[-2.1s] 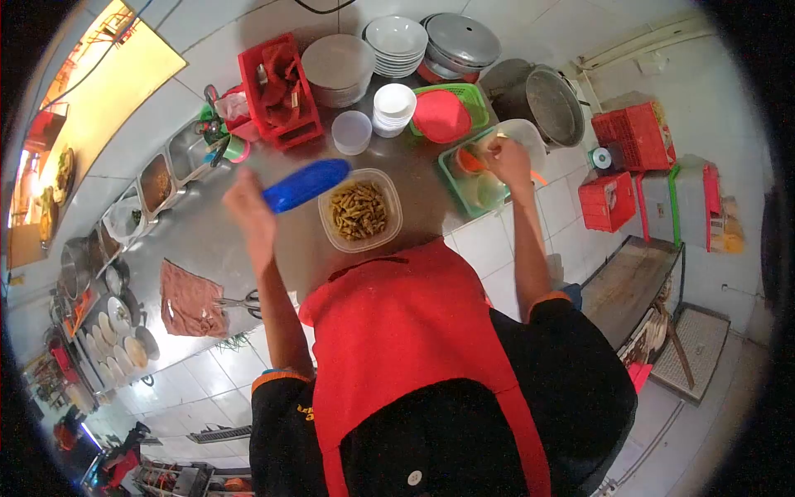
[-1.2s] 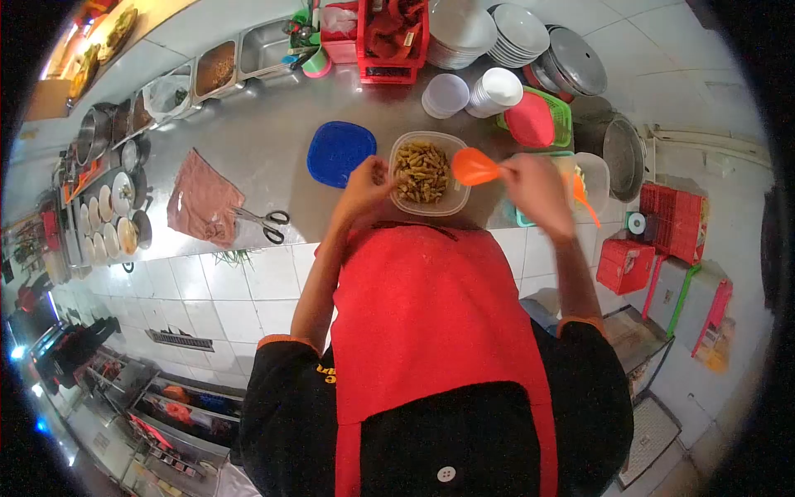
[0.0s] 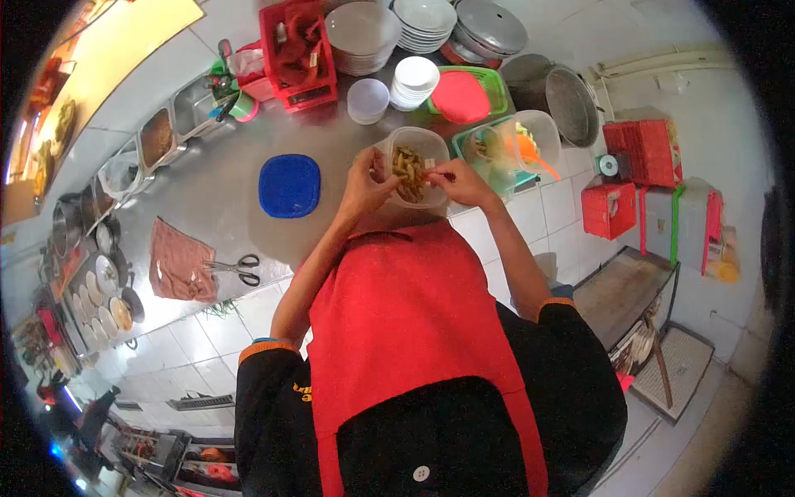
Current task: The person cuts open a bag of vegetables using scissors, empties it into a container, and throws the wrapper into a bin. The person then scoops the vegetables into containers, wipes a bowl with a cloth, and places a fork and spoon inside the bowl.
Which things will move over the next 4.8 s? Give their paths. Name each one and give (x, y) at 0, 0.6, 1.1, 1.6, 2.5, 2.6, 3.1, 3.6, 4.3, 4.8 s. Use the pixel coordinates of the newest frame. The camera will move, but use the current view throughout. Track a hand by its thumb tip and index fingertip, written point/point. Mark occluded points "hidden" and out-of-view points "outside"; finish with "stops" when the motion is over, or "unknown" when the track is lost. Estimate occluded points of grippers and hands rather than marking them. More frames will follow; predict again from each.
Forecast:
clear square tub of vegetables: (412, 166) (427, 148) (418, 152) (422, 159) (430, 176) (432, 179) (433, 159) (434, 151) (427, 168) (428, 188)
orange plastic scoop: (425, 176) (481, 153) (505, 142) (427, 153) (431, 158) (432, 159) (435, 162) (497, 147) (456, 171) (425, 190)
left hand: (395, 178)/(383, 166) (407, 163)/(397, 155) (396, 170)/(387, 159) (412, 178)/(400, 167) (436, 189)/(429, 172) (435, 190)/(428, 170) (411, 162)/(402, 153) (409, 160)/(402, 151) (408, 179)/(399, 166) (409, 190)/(402, 176)
right hand: (432, 180)/(429, 178) (504, 172)/(497, 172) (517, 161)/(520, 162) (439, 158)/(441, 157) (421, 183)/(420, 179) (423, 182)/(422, 175) (465, 177)/(462, 178) (517, 160)/(517, 164) (437, 154)/(436, 149) (429, 197)/(433, 193)

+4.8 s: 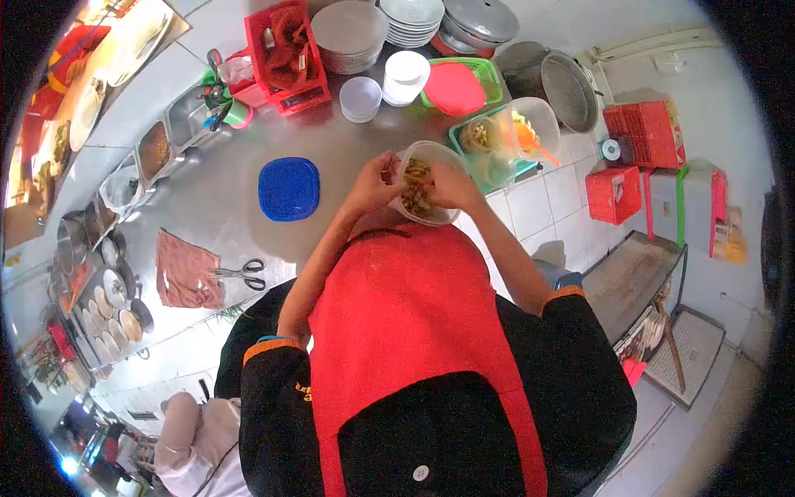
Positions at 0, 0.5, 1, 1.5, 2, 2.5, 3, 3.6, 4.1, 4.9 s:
blue plastic lid: (288, 189) (288, 189) (288, 189) (288, 189) (288, 189) (288, 189) (288, 189) (288, 189) (284, 190) (256, 149)
clear square tub of vegetables: (426, 183) (429, 175) (422, 153) (401, 149) (350, 147) stops
orange plastic scoop: (424, 185) (432, 183) (434, 153) (492, 140) (499, 136) (504, 136) (522, 168) (482, 130) (352, 141) (526, 137)
left hand: (406, 186)/(399, 173) (408, 178)/(400, 166) (398, 165)/(389, 155) (375, 164)/(368, 158) (313, 162)/(302, 160) (432, 163)/(431, 152) (478, 138)/(478, 123) (336, 219)/(320, 224) (262, 211)/(255, 214) (225, 165)/(216, 157)
right hand: (427, 192)/(432, 187) (446, 189)/(447, 189) (470, 169)/(465, 164) (510, 163)/(508, 167) (506, 154)/(512, 155) (515, 162)/(519, 153) (534, 193)/(533, 188) (501, 148)/(504, 137) (381, 149)/(378, 139) (533, 149)/(531, 145)

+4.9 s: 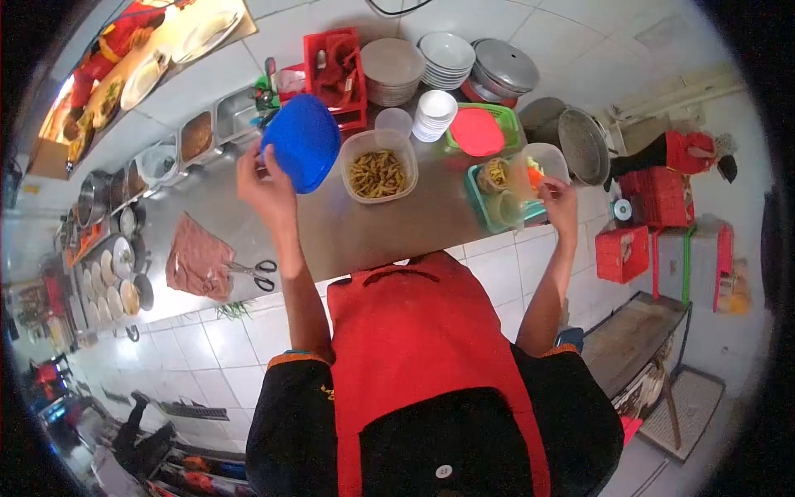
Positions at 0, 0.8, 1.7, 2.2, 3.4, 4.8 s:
blue plastic lid: (302, 143) (381, 171) (386, 212) (392, 206) stops
left hand: (273, 148)/(267, 140) (354, 142)/(351, 133) (364, 155)/(347, 136) (374, 174)/(364, 163) stops
right hand: (541, 186)/(540, 183) (393, 150)/(405, 122) (387, 172)/(392, 144) (387, 158)/(390, 153) (390, 156)/(398, 158) (390, 156)/(398, 156)

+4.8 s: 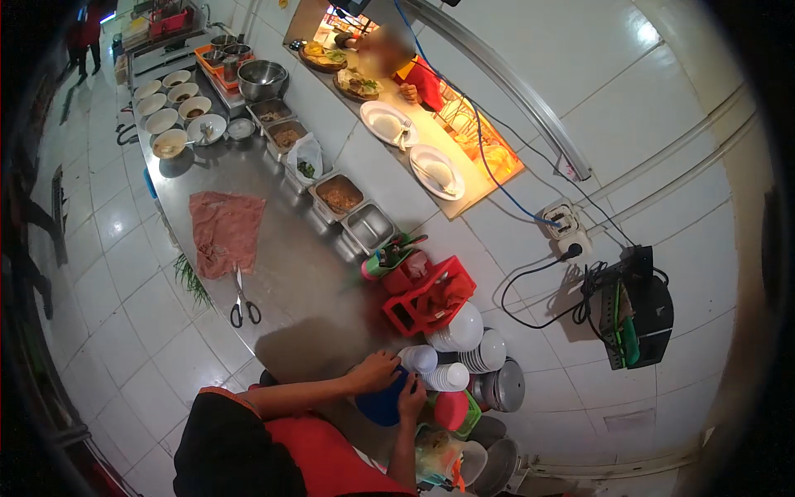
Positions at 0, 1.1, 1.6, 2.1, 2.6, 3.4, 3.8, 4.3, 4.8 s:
reddish-brown cloth: (226, 231) (226, 231) (226, 231) (226, 231) (227, 227) (226, 218) (225, 219) (228, 228) (252, 211)
left hand: (397, 374)/(395, 363) (400, 376)/(397, 364) (397, 374)/(395, 362) (297, 318)/(296, 294) (229, 204)/(221, 186) (227, 199)/(226, 185) (228, 195)/(227, 183) (223, 201)/(225, 194) (239, 195)/(240, 192)
right hand: (413, 375)/(411, 378) (414, 375)/(413, 379) (416, 375)/(414, 381) (426, 378)/(429, 379) (314, 260)/(325, 254) (229, 197)/(236, 188) (229, 196)/(237, 185) (233, 210)/(242, 189) (240, 219)/(248, 206)

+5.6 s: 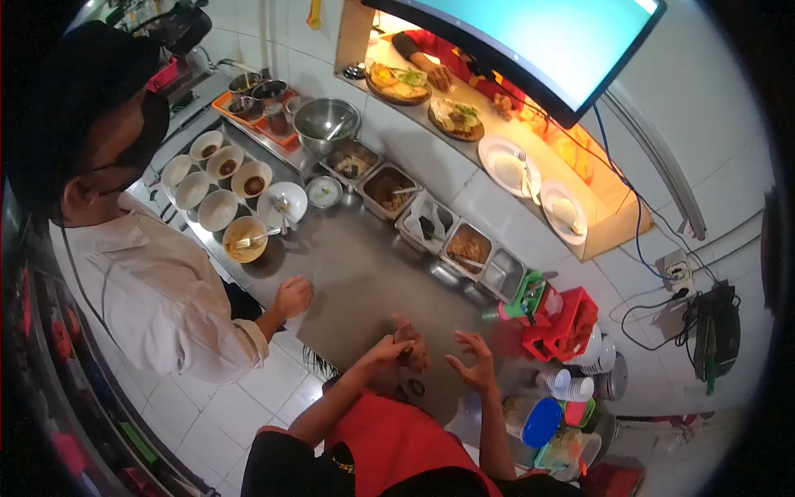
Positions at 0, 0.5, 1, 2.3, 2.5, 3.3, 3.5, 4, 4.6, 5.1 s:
reddish-brown cloth: (409, 344) (462, 347) (485, 363) (463, 361) (467, 362) (464, 352) (463, 352) (461, 353) (464, 354) (455, 358)
left hand: (415, 342)/(421, 344) (430, 336)/(431, 339) (468, 345)/(476, 344) (465, 358)/(467, 356) (446, 350)/(449, 349) (400, 352)/(389, 325) (398, 350)/(389, 326) (404, 330)/(395, 324) (459, 308)/(448, 304) (399, 367)/(398, 346)
right hand: (449, 357)/(458, 337) (473, 354)/(475, 344) (475, 381)/(478, 370) (473, 347)/(466, 345) (486, 344)/(482, 344) (438, 361)/(462, 347) (438, 365)/(460, 347) (440, 367)/(461, 346) (440, 368)/(462, 348) (437, 386)/(443, 369)

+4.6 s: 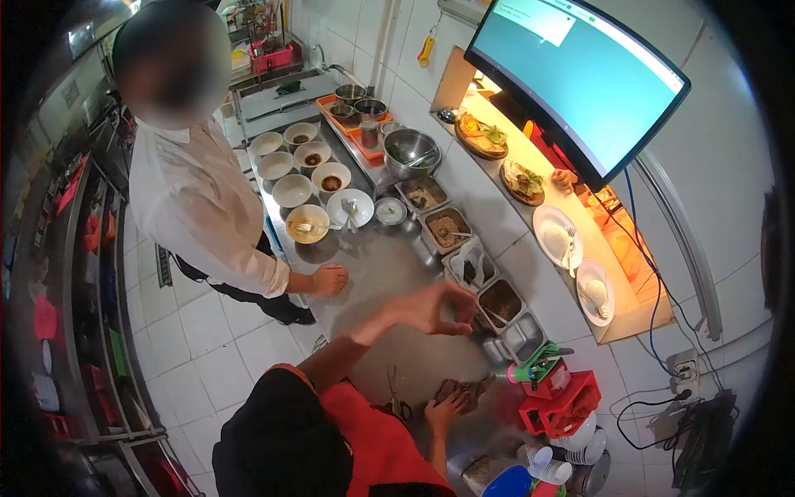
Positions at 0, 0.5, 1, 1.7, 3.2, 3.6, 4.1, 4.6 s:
reddish-brown cloth: (461, 395) (449, 395) (455, 389) (459, 399) (396, 354) (433, 361) (445, 376) (410, 337)
left hand: (471, 323)/(463, 320) (397, 386)/(404, 367) (480, 472)/(538, 462) (437, 423)/(444, 412) (383, 388)/(373, 374) (424, 343)/(431, 344) (425, 361)/(447, 360) (409, 323)/(429, 326)
right hand: (434, 401)/(461, 390) (424, 416)/(437, 402) (412, 416)/(428, 406) (434, 415)/(450, 406) (409, 374)/(405, 365) (437, 367)/(431, 353) (415, 370)/(435, 352) (408, 380)/(410, 363)

